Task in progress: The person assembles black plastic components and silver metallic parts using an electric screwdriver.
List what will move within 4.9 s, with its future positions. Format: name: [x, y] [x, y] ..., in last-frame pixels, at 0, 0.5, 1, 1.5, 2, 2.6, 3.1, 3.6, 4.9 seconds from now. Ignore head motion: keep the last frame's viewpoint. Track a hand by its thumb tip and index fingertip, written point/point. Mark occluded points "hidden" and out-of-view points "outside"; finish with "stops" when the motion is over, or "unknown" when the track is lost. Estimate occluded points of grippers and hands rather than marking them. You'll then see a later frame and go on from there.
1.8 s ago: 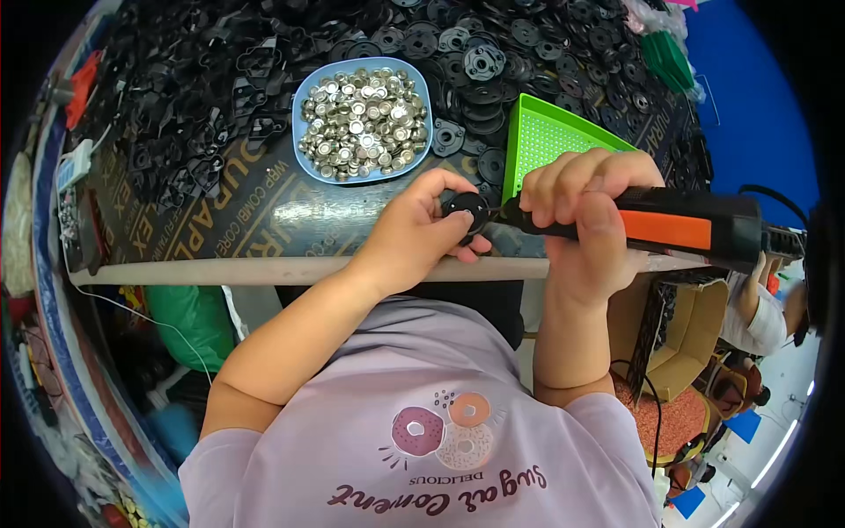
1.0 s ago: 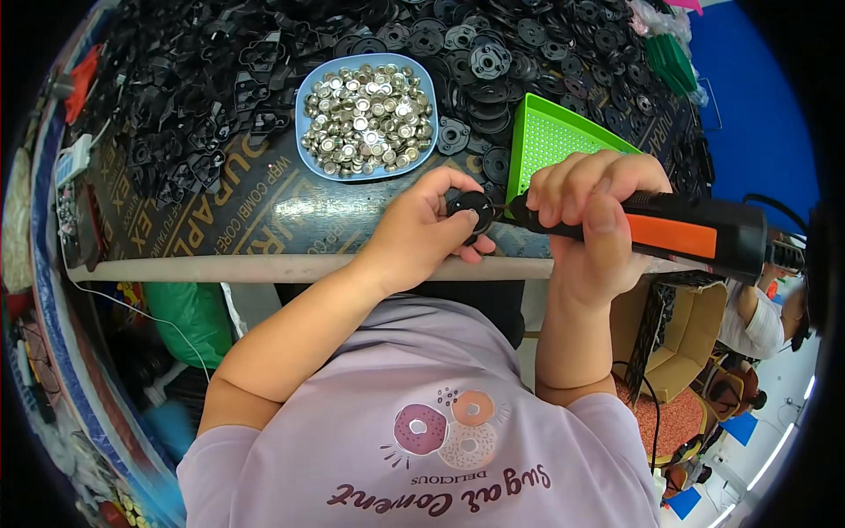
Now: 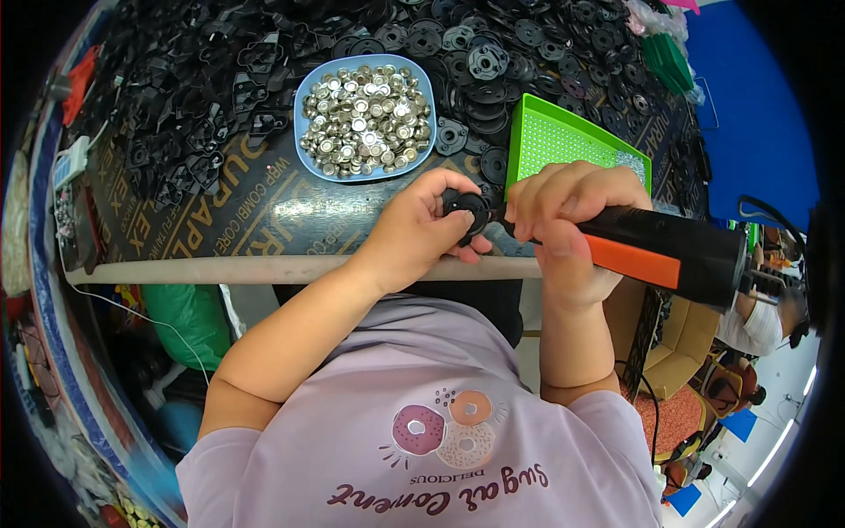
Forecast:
black and orange electric screwdriver: [626, 244] [648, 188] [644, 181] [648, 242] [623, 248] [618, 253] [661, 204] [632, 162] [632, 162]
round black plastic assembly: [466, 214] [466, 229] [465, 233] [461, 223] [458, 223] [458, 224] [312, 315] hidden hidden
left hand: [472, 216]/[477, 194] [466, 245]/[480, 213] [469, 237]/[470, 217] [466, 223]/[477, 207] [466, 221]/[476, 207] [464, 221]/[474, 209] [301, 321]/[314, 310] [283, 276]/[278, 276] [302, 176]/[301, 140]
right hand: [523, 222]/[578, 203] [580, 153]/[615, 153] [576, 149]/[607, 148] [572, 216]/[614, 205] [537, 225]/[582, 211] [519, 253]/[572, 223] [626, 211]/[643, 149] [457, 224]/[466, 207] [389, 134]/[380, 127]

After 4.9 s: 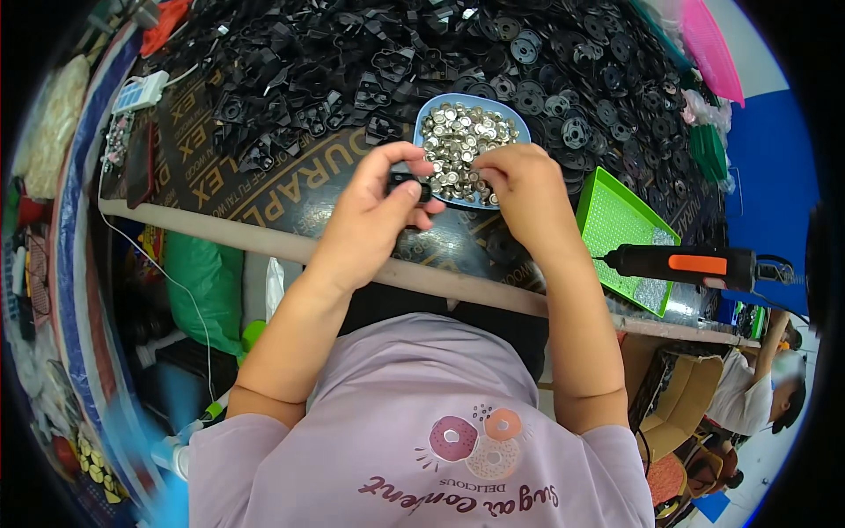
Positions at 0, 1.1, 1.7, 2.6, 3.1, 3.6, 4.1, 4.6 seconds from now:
black and orange electric screwdriver: [680, 265] [680, 265] [680, 265] [680, 265] [680, 265] [680, 265] [670, 247] [670, 238]
black plastic bracket: [408, 186] [459, 205] [457, 206] [464, 233] [482, 242] [494, 236] [515, 259] [535, 265]
silver metal cap: hidden [473, 209] [464, 214] [465, 235] [493, 252] [502, 249] hidden hidden
black plastic disc: [503, 246] hidden hidden [521, 243] [494, 252] [502, 249] [516, 274] [537, 278]
left hand: [416, 185]/[419, 152] [462, 225]/[476, 165] [460, 226]/[479, 169] [457, 252]/[471, 195] [481, 266]/[506, 213] [493, 270]/[512, 207] [521, 275]/[530, 247] [542, 279]/[546, 262]
right hand: [489, 172]/[483, 163] [483, 209]/[485, 201] [478, 209]/[481, 197] [525, 261]/[531, 243] [497, 286]/[502, 264] [504, 278]/[513, 261] [664, 281]/[719, 225] [637, 208]/[658, 214]

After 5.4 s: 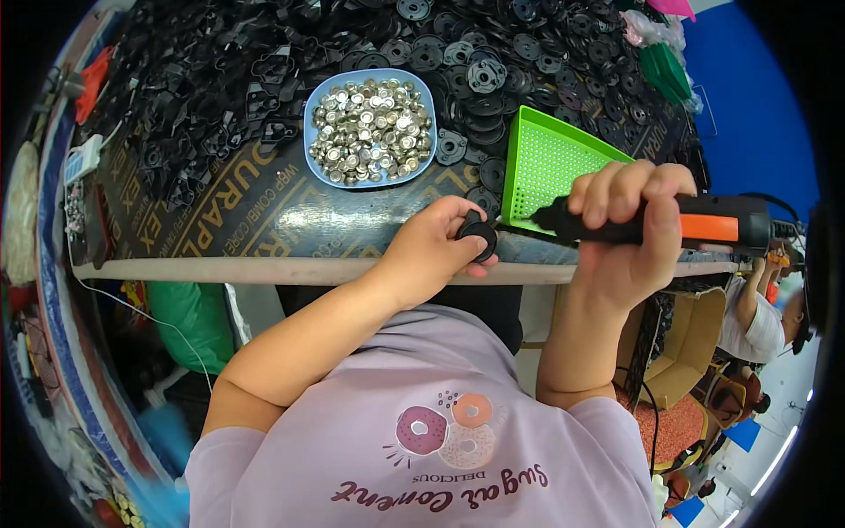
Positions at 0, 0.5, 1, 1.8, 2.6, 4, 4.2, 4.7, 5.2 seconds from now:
black and orange electric screwdriver: [654, 220] [621, 214] [604, 267] [630, 183] [656, 208] [618, 256] [654, 227] [632, 189] [632, 186]
black plastic bracket: [471, 226] [471, 228] [470, 228] [463, 228] [456, 221] [457, 223] [457, 222] [452, 234] [454, 234]
black plastic disc: [477, 239] [478, 242] [475, 243] [469, 243] [469, 230] [468, 235] [470, 233] [464, 237] [459, 232]
left hand: [481, 243]/[484, 220] [483, 244]/[485, 221] [482, 243]/[485, 222] [474, 241]/[473, 218] [472, 230]/[473, 207] [475, 234]/[475, 213] [475, 237]/[477, 214] [473, 237]/[471, 213] [463, 228]/[471, 212]
right hand: [648, 194]/[656, 187] [572, 186]/[604, 178] [512, 244]/[566, 226] [564, 151]/[603, 151] [626, 169]/[652, 169] [549, 268]/[582, 228] [590, 198]/[637, 188] [587, 153]/[610, 155] [579, 153]/[610, 154]

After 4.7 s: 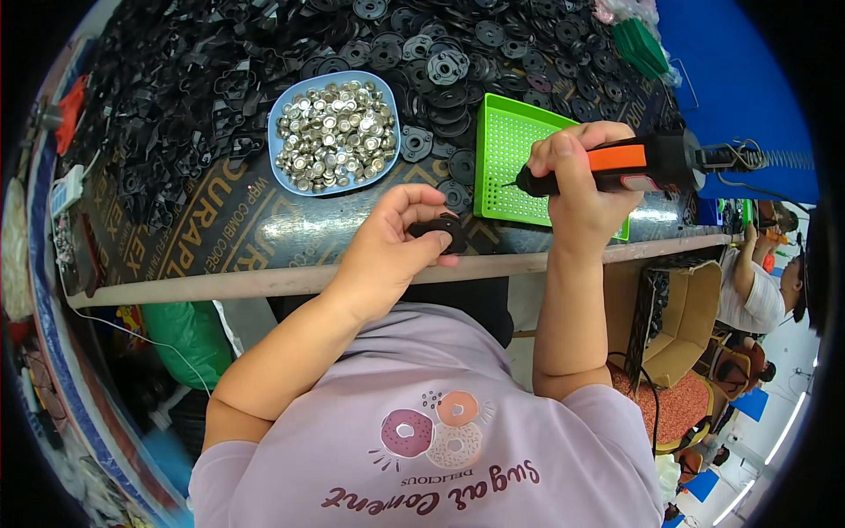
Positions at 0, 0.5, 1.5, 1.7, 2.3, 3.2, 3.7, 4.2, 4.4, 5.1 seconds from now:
black and orange electric screwdriver: [607, 168] [606, 166] [580, 224] [572, 225] [557, 232] [520, 113] stops
black plastic bracket: hidden hidden hidden hidden hidden hidden [222, 160] [262, 187] [278, 182] [280, 184]
left hand: [447, 233]/[444, 208] [437, 224]/[445, 207] [441, 217]/[449, 208] [443, 216]/[448, 207] [443, 217]/[450, 206] [229, 237]/[230, 230] [219, 173]/[205, 144] [268, 186]/[268, 171] [282, 180]/[282, 166] [276, 181]/[280, 157]
right hand: [556, 135]/[580, 135] [547, 136]/[580, 134] [527, 197]/[557, 185] [503, 210]/[544, 196] [497, 244]/[534, 204] [595, 268]/[655, 268] [390, 144]/[382, 137] [373, 156]/[365, 140] [355, 137]/[353, 128] [350, 105]/[332, 93]

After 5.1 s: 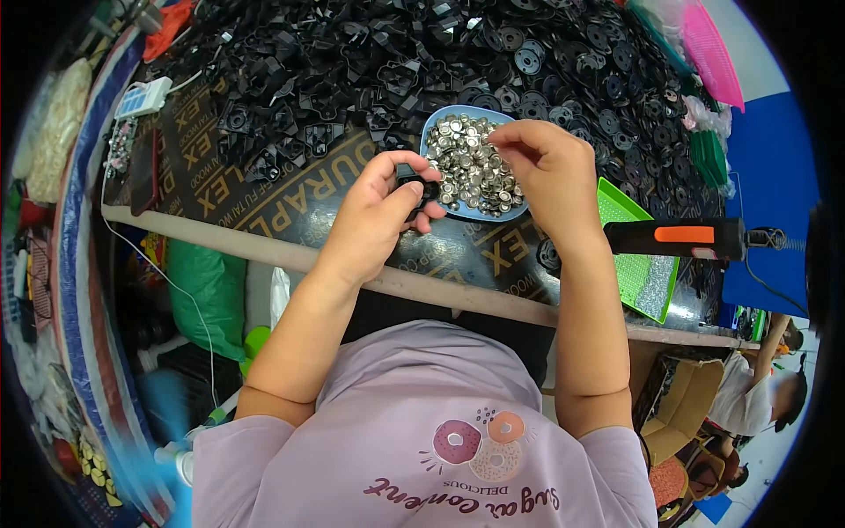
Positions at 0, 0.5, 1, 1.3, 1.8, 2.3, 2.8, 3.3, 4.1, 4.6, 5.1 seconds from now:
black plastic bracket: [417, 189] [429, 191] [441, 186] [427, 165] [454, 173] [463, 185] [467, 215] [477, 227] [471, 224] [465, 219] [495, 239]
silver metal cap: hidden hidden hidden hidden [468, 181] [468, 187] [467, 217] [478, 229] [472, 224] [466, 218] [498, 239]
black plastic disc: [549, 255] [549, 255] [549, 255] [549, 255] [549, 255] [549, 255] [549, 255] [522, 265] [507, 266] [516, 250] [536, 252]
left hand: [416, 185]/[424, 164] [426, 195]/[433, 153] [440, 186]/[459, 163] [429, 166]/[446, 149] [454, 186]/[462, 149] [466, 199]/[473, 159] [465, 216]/[467, 177] [476, 229]/[480, 193] [457, 234]/[472, 187] [452, 234]/[469, 181] [488, 251]/[499, 203]
right hand: [507, 148]/[497, 132] [496, 176]/[495, 170] [492, 168]/[492, 165] [485, 190]/[489, 173] [478, 181]/[475, 182] [477, 188]/[478, 188] [562, 281]/[561, 274] [544, 273]/[540, 257] [519, 278]/[516, 251] [519, 276]/[520, 229] [549, 275]/[533, 224]

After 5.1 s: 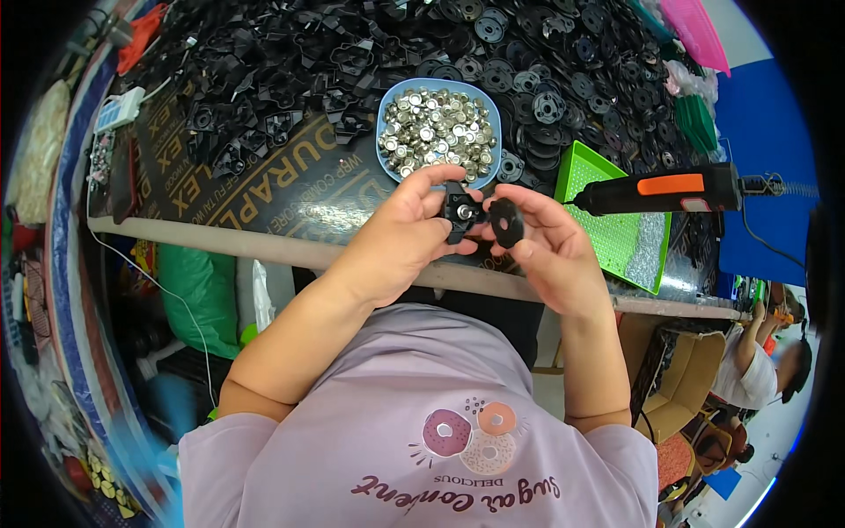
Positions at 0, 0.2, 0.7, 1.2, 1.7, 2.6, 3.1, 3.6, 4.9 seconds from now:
black and orange electric screwdriver: [657, 191] [657, 191] [657, 191] [657, 191] [674, 193] [659, 240] [667, 264] [648, 279] [686, 260]
black plastic bracket: [461, 211] [463, 221] [463, 224] [468, 221] [514, 236] [515, 238] [516, 238] [516, 239] [505, 229]
black plastic disc: [506, 222] [484, 225] [480, 228] [478, 230] [516, 251] [517, 252] [517, 253] [517, 253] [515, 240]
left hand: [453, 223]/[464, 173] [458, 235]/[474, 183] [465, 243]/[481, 191] [479, 235]/[485, 195] [521, 252]/[525, 231] unknown
right hand: [520, 245]/[500, 191] [503, 247]/[492, 193] [503, 250]/[486, 193] [506, 253]/[502, 203] [624, 176]/[638, 168] [597, 217]/[621, 216] [615, 248]/[638, 239] [569, 252]/[601, 247] [660, 236]/[665, 237]

